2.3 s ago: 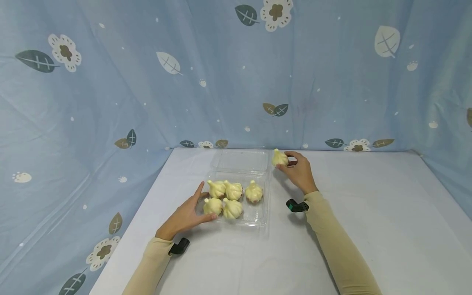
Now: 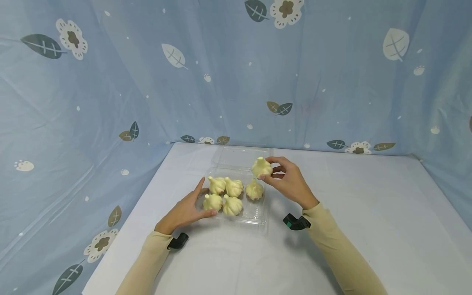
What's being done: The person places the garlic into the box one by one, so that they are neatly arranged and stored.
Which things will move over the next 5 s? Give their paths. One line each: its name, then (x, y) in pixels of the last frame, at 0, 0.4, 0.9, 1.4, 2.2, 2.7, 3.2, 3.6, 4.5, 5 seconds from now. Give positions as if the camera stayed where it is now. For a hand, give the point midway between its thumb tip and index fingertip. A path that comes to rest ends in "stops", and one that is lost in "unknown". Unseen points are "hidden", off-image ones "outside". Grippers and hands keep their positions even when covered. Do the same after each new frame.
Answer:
garlic bulb: (262, 169) (258, 176) (254, 186) (252, 192) (252, 199) (251, 204) (251, 206) stops
right hand: (260, 170) (258, 178) (253, 188) (250, 194) (251, 203) (250, 208) (248, 210) (249, 210) (256, 189) (271, 168)

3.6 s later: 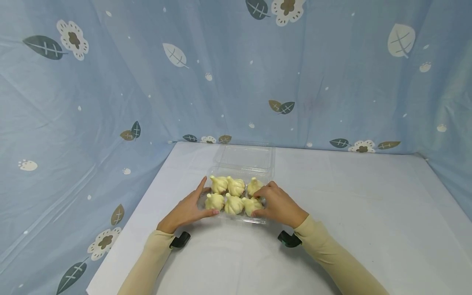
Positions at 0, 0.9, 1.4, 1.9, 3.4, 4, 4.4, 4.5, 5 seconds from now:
left hand: (210, 194) (209, 193) (201, 177) (192, 152) (211, 157) stops
right hand: (250, 210) (257, 188) (272, 168) (282, 150) (273, 160) (271, 161) (272, 159) stops

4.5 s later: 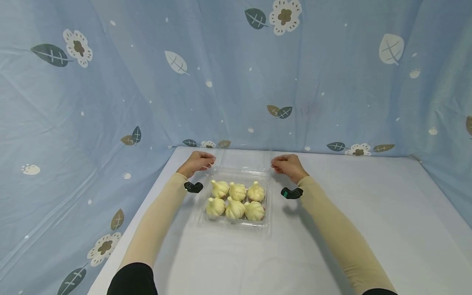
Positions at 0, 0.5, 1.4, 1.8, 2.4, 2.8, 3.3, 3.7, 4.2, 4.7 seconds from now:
clear plastic clamshell box: (239, 187) (239, 182) (238, 181) (238, 182) (235, 190) (235, 196) (235, 198) stops
left hand: (213, 159) (212, 157) (209, 159) (208, 162) (205, 168) (203, 173) (199, 174) (200, 175) (195, 186) (192, 206)
right hand: (271, 162) (272, 160) (271, 162) (271, 165) (270, 173) (270, 180) (270, 184) (269, 185) (268, 189) (267, 189)

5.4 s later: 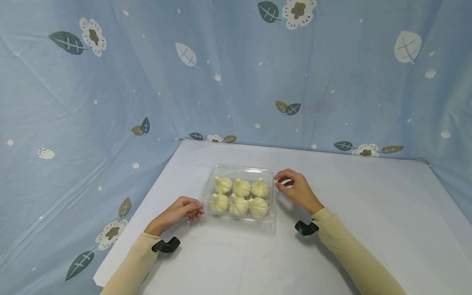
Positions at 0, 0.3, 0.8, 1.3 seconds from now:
right hand: (273, 183) (275, 184) (275, 213) unknown

